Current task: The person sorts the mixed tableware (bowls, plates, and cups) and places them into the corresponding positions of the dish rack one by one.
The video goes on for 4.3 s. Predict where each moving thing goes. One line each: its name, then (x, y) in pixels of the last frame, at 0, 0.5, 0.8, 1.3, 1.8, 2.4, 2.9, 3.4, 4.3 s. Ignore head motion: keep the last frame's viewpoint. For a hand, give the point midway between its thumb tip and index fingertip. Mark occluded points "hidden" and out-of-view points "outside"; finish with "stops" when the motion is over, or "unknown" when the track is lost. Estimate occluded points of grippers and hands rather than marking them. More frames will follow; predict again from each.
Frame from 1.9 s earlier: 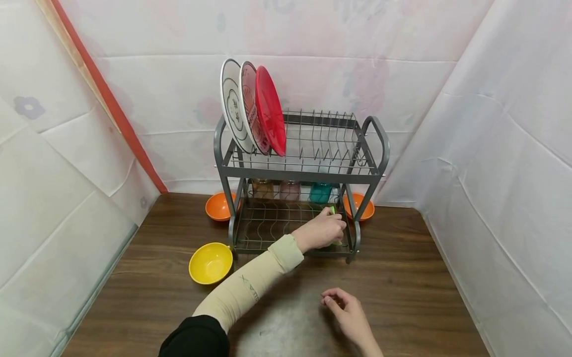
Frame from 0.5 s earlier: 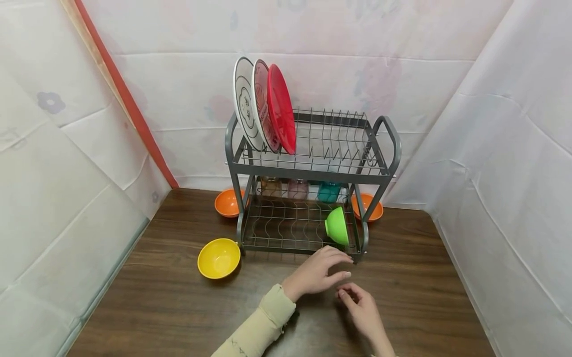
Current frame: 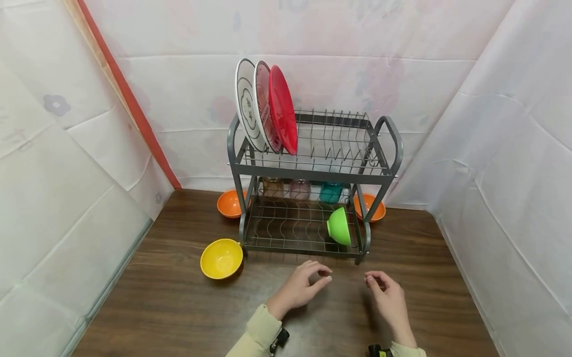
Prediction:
orange bowl: (370, 207) (370, 207) (370, 207) (370, 207) (370, 209) (384, 223) (394, 237) (392, 260) (330, 281)
left hand: (325, 278) (301, 281) (279, 274) (262, 275) (260, 277) (261, 280) (264, 283) (267, 279) (278, 277)
right hand: (360, 276) (376, 248) (376, 240) (369, 226) (366, 226) (367, 235) (375, 246) (375, 266) (323, 291)

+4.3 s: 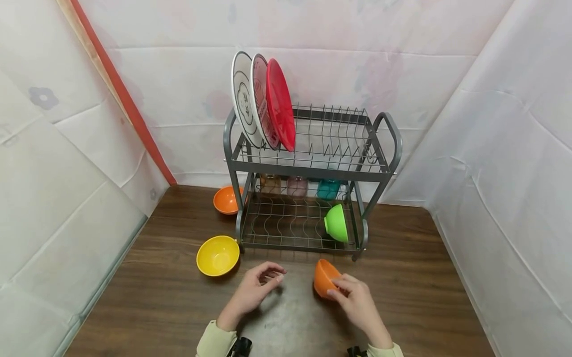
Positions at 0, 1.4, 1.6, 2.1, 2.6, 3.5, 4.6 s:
orange bowl: (327, 279) (299, 295) (300, 287) (295, 278) (287, 256) (304, 230) (319, 218)
left hand: (275, 275) (291, 296) (292, 293) (286, 287) (280, 267) (303, 244) (322, 239)
right hand: (320, 289) (302, 301) (303, 298) (311, 290) (323, 289) (332, 289) (331, 292)

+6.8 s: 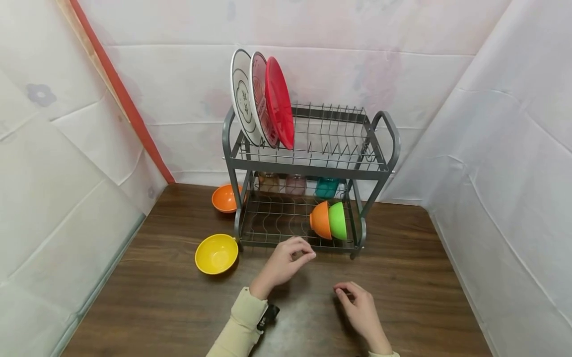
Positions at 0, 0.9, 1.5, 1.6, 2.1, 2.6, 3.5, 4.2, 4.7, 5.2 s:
yellow bowl: (216, 254) (216, 254) (217, 253) (218, 254) (223, 261) (253, 264) (297, 286) (298, 278) (297, 257) (299, 227)
left hand: (309, 257) (251, 257) (227, 265) (227, 268) (230, 277) (252, 285) (283, 297) (270, 270) (242, 260) (259, 277)
right hand: (329, 290) (329, 281) (315, 281) (314, 282) (313, 282) (309, 283) (297, 301) (304, 292) (302, 273) (299, 244)

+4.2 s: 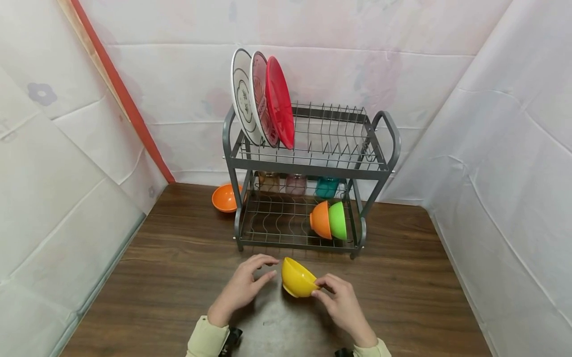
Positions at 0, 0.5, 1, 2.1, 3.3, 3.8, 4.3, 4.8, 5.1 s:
yellow bowl: (299, 278) (297, 256) (299, 227) (304, 218) stops
left hand: (270, 270) (242, 260) (259, 276) (267, 282) (252, 274) (225, 252) (216, 223) (222, 214) (222, 216)
right hand: (304, 292) (302, 273) (300, 244) (302, 231) (308, 240) (300, 267) (314, 277) (335, 280) (342, 279)

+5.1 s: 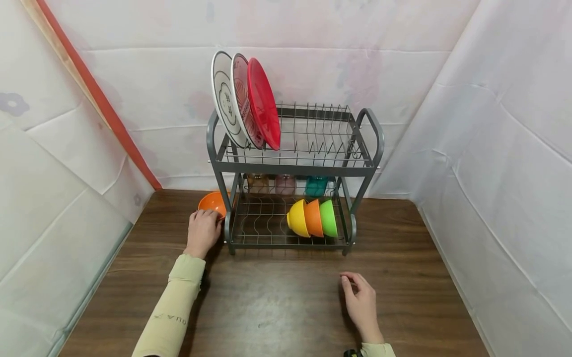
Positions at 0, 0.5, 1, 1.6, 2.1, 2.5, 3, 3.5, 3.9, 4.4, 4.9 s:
orange bowl: (213, 206) (209, 220) (200, 242) (207, 264) (255, 281) (278, 292) (287, 290) (288, 279) (284, 252) (278, 227) (280, 222)
left hand: (212, 220) (213, 231) (209, 251) (215, 277) (250, 295) (268, 305) (274, 300) (270, 272) (246, 262) (236, 281) (250, 277)
right hand: (335, 276) (331, 276) (324, 275) (316, 275) (298, 286) (286, 301) (290, 306) (294, 290) (290, 268) (279, 244) (278, 236)

